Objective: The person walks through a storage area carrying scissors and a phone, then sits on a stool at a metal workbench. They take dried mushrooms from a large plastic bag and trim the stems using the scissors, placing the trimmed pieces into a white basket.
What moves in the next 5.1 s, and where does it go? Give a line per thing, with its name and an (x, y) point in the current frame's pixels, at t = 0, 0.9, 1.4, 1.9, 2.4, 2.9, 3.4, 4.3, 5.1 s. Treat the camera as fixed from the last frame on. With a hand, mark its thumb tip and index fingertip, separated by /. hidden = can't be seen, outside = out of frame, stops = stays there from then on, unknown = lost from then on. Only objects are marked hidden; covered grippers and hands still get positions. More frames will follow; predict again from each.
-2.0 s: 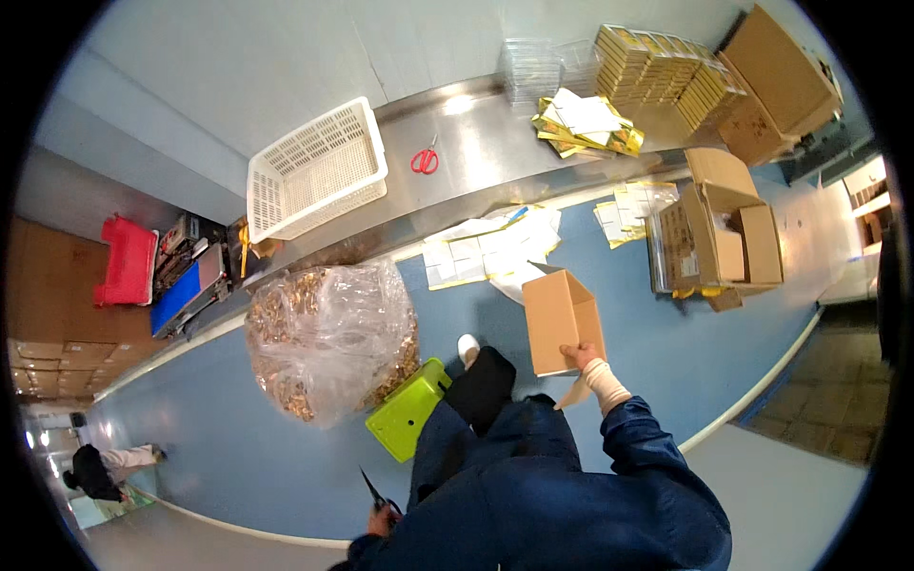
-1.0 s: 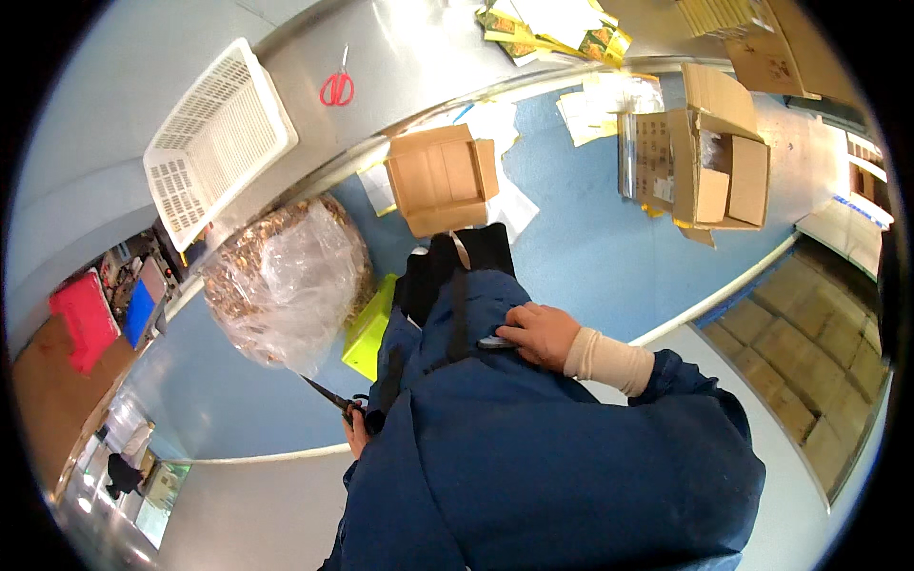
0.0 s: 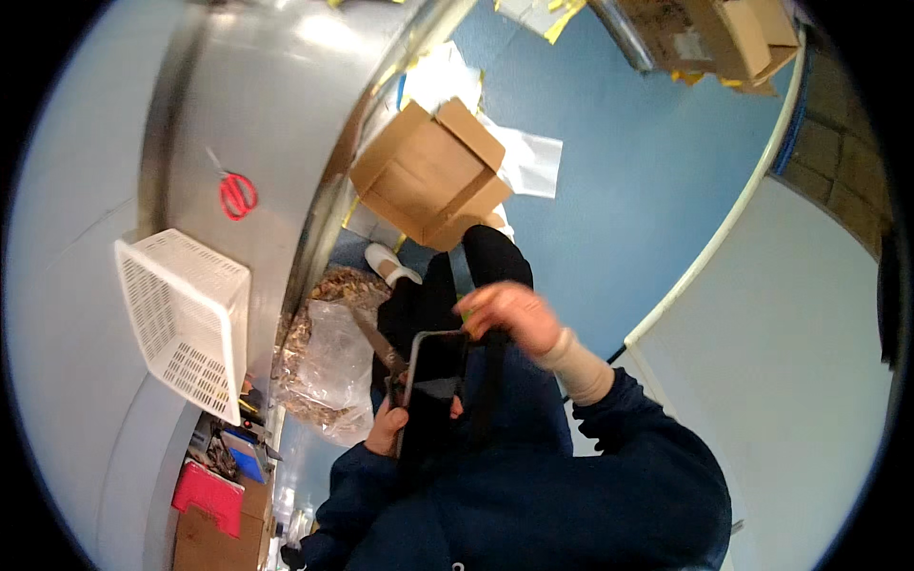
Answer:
large black scissors: (393, 364) (357, 299) (344, 297) (365, 343) (348, 353) (340, 348) (332, 344) (328, 339) (341, 348)
black smartphone: (433, 393) (383, 319) (376, 311) (400, 339) (381, 351) (376, 354) (371, 347) (369, 344) (377, 352)
plain white paper sheet: (526, 161) (526, 161) (526, 161) (539, 140) (453, 179) (432, 181) (427, 167) (422, 174) (422, 174)
white sheet with yellow edges: (440, 80) (440, 80) (440, 80) (440, 80) (440, 80) (440, 80) (440, 80) (458, 70) (515, 105)
green plastic stool: hidden (484, 315) (512, 276) stops
left hand: (393, 408)/(438, 376) (352, 318)/(374, 312) (358, 322)/(384, 314) (391, 362)/(401, 328) (372, 371)/(383, 337) (369, 375)/(375, 338) (356, 369)/(372, 333) (360, 372)/(368, 333) (367, 375)/(372, 337)
right hand: (505, 297)/(485, 302) (488, 321)/(492, 323) (566, 198)/(579, 195) (593, 130)/(595, 122) (553, 136)/(544, 124) (480, 129)/(474, 112) (446, 191)/(436, 182) (498, 84)/(500, 83) (571, 105)/(559, 86)

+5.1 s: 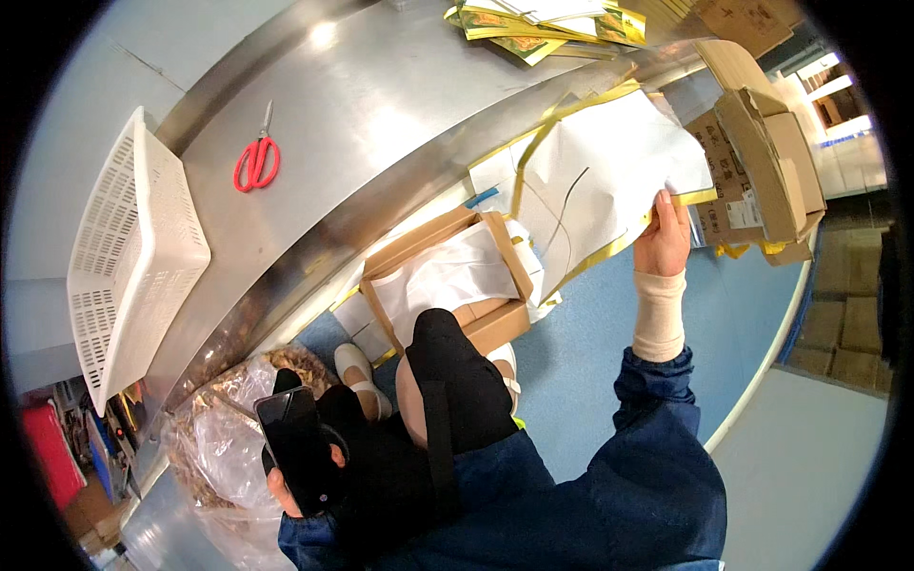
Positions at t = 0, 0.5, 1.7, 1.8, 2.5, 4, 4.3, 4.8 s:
small open cardboard box: (447, 285) (447, 285) (447, 285) (447, 285) (447, 285) (447, 285) (440, 278) (395, 292)
large black scissors: (251, 414) (250, 420) (238, 420) (236, 419) (236, 429) (237, 278) (242, 223) (299, 136)
black smartphone: (299, 450) (297, 450) (290, 454) (288, 454) (290, 464) (258, 274) (241, 229) (338, 148)
white sheet with yellow edges: (603, 186) (446, 286) (452, 282) (451, 282) (445, 272) (406, 250) stops
left hand: (267, 471)/(301, 428) (272, 473)/(300, 430) (253, 477)/(285, 437) (252, 478)/(283, 437) (253, 482)/(282, 447) (266, 290)/(249, 288) (265, 244)/(233, 237) (317, 142)/(342, 146)
right hand: (665, 194)/(653, 175) (521, 299)/(522, 290) (432, 274)/(434, 249) (432, 273)/(433, 250) (436, 277)/(432, 252) (550, 315)/(551, 301) (525, 310)/(539, 289) (478, 318)/(478, 295)

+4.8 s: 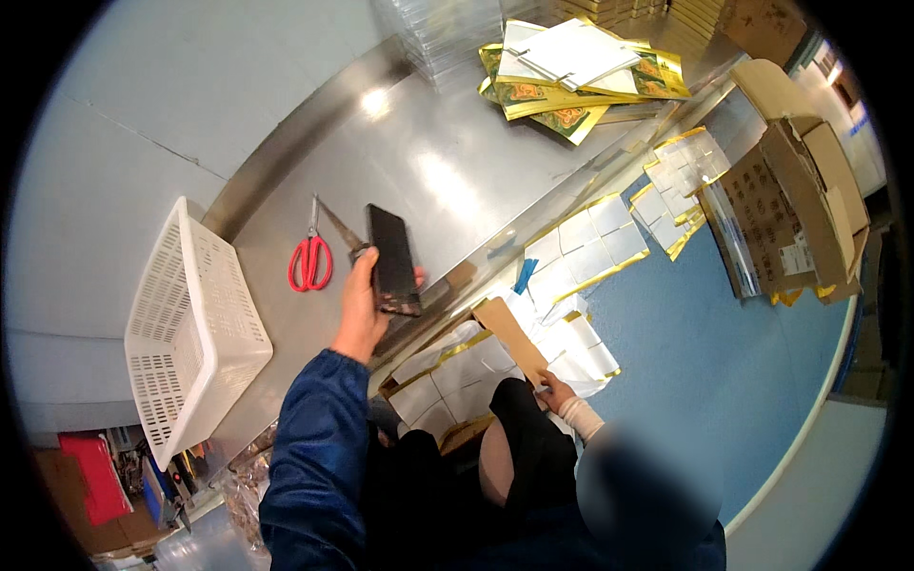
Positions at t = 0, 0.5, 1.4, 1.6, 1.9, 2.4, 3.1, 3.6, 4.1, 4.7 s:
small open cardboard box: (460, 371) (457, 419) stops
large black scissors: (353, 243) (365, 270) outside outside (415, 558) outside (279, 463) (294, 473) (316, 514) (420, 461)
black smartphone: (393, 260) (443, 227) stops
large clear plastic bag of dried mushrooms: (249, 492) (249, 492) (303, 551) (328, 524) (332, 518) (305, 553) (304, 532) (308, 532) (294, 534) (294, 534)
left hand: (371, 250)/(397, 250) (388, 279)/(412, 283) (302, 539)/(284, 536) outside (423, 570)/(420, 564) (250, 550)/(255, 538) (349, 519)/(350, 514) (358, 517)/(354, 515) (356, 533)/(355, 524) (354, 497)/(355, 474)
right hand: (541, 394)/(542, 371) (543, 343)/(533, 328) outside/(445, 567) outside/(439, 560) outside/(418, 534) outside/(347, 567) (280, 461)/(273, 453) (303, 473)/(291, 462) (329, 519)/(293, 499) (417, 487)/(413, 449)

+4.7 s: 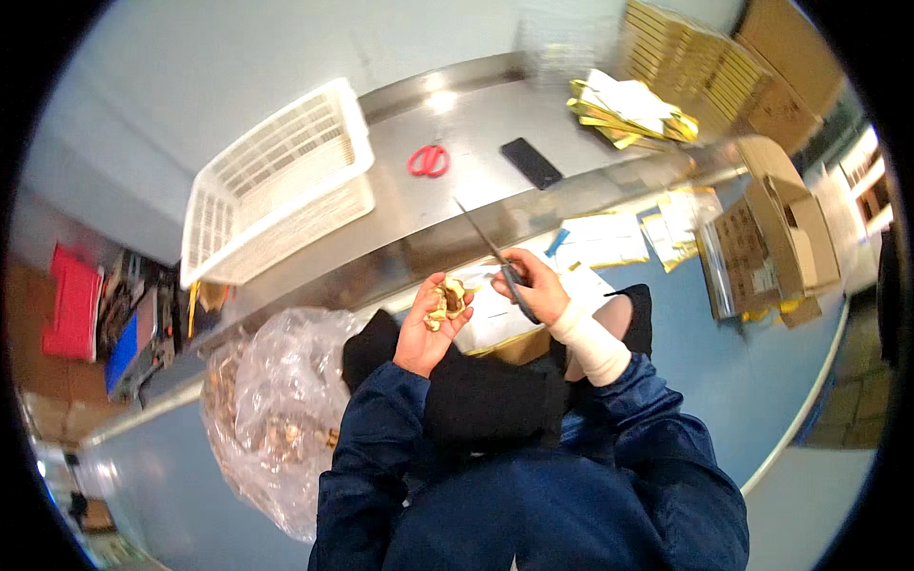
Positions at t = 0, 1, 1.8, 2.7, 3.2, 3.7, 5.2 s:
large black scissors: (504, 266) (501, 280) (494, 315) (496, 334) (503, 321) (501, 305) (494, 318)
handful of dried mushrooms: (448, 301) (492, 308) (471, 317) (479, 335) (473, 333) (472, 316) (467, 306)
left hand: (434, 296)/(442, 278) (487, 297)/(496, 298) (464, 301)/(472, 302) (479, 318)/(483, 321) (470, 314)/(478, 317) (465, 301)/(478, 301) (464, 304)/(466, 298)
right hand: (496, 287)/(498, 261) (495, 290)/(499, 277) (489, 332)/(501, 313) (494, 344)/(506, 333) (496, 331)/(507, 331) (487, 315)/(497, 306) (485, 325)/(499, 323)

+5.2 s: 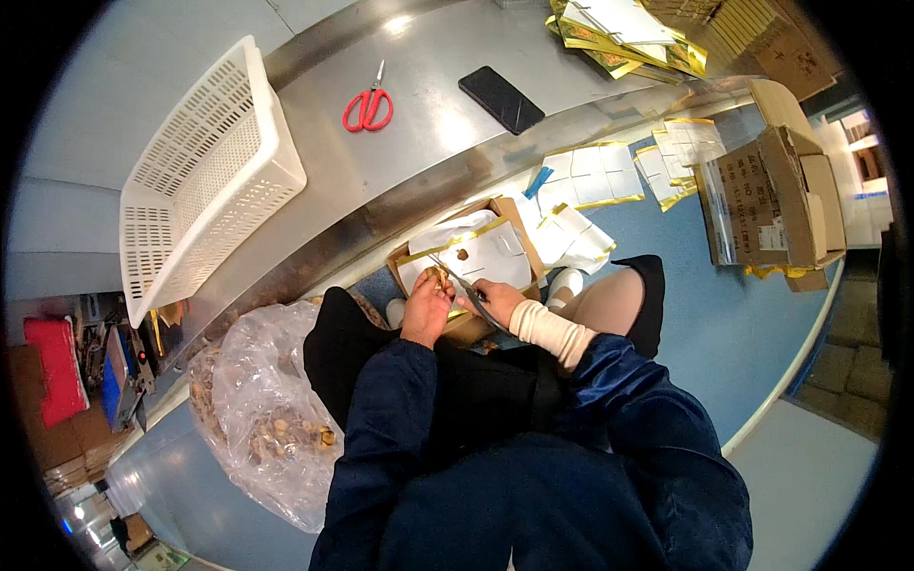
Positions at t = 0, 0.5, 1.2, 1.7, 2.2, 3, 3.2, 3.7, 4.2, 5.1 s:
large black scissors: (470, 291) (480, 303) (492, 356) (489, 358) (527, 310) (477, 283) (469, 284) (467, 284) (466, 294) (472, 289)
handful of dried mushrooms: (437, 278) (439, 285) (364, 283) (372, 276) (365, 291) (450, 297) (445, 294) (428, 284) (432, 291) (459, 306)
left hand: (434, 276)/(435, 268) (442, 282)/(439, 277) (348, 264)/(356, 272) (356, 262)/(363, 263) (342, 273)/(362, 254) (461, 308)/(456, 275) (457, 295)/(439, 265) (424, 282)/(429, 272) (430, 285)/(431, 278) (467, 300)/(464, 300)
right hand: (460, 303)/(476, 294) (467, 295)/(483, 311) (489, 361)/(486, 353) (482, 361)/(481, 355) (531, 312)/(530, 298) (476, 313)/(467, 275) (469, 313)/(463, 280) (471, 314)/(472, 278) (469, 329)/(481, 285) (471, 310)/(471, 286)

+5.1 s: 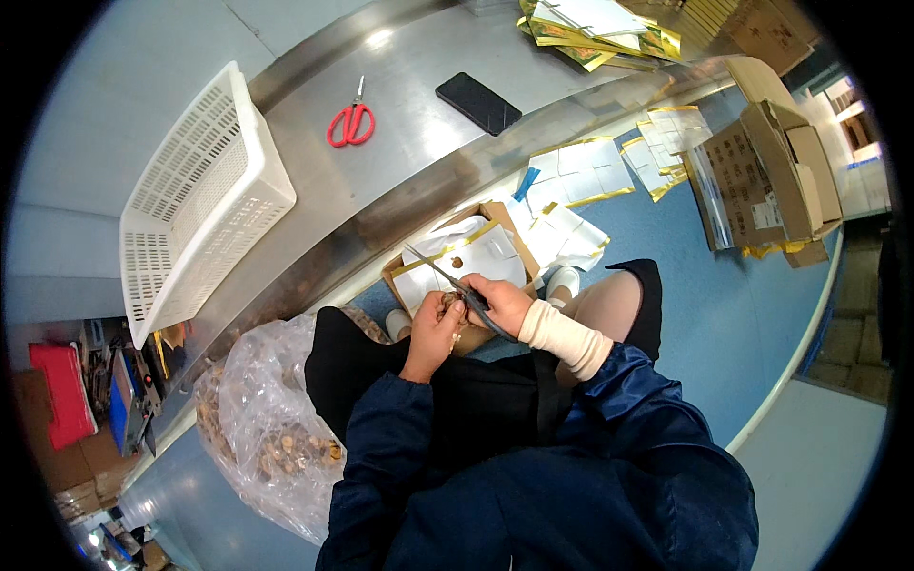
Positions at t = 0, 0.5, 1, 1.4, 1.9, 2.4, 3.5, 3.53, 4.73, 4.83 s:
large black scissors: (464, 291) (466, 286) (464, 295) (455, 296) (457, 301) (467, 272) (472, 299) (473, 299) (490, 311) (491, 312)
handful of dried mushrooms: (453, 310) (455, 314) (453, 323) (446, 328) (445, 342) (447, 292) (439, 293) (439, 293) (379, 316) (289, 296)
left hand: (460, 302)/(458, 304) (448, 292)/(452, 299) (454, 299)/(458, 302) (448, 300)/(455, 301) (460, 312)/(463, 318) (436, 281)/(449, 276) (444, 296)/(441, 287) (445, 296)/(442, 288) (386, 304)/(391, 300) (274, 276)/(285, 260)
right hand: (464, 312)/(463, 288) (464, 309)/(468, 283) (468, 316)/(467, 291) (467, 313)/(464, 284) (470, 315)/(464, 290) (462, 297)/(458, 267) (471, 324)/(481, 289) (471, 323)/(480, 289) (472, 319)/(494, 308) (475, 323)/(499, 311)

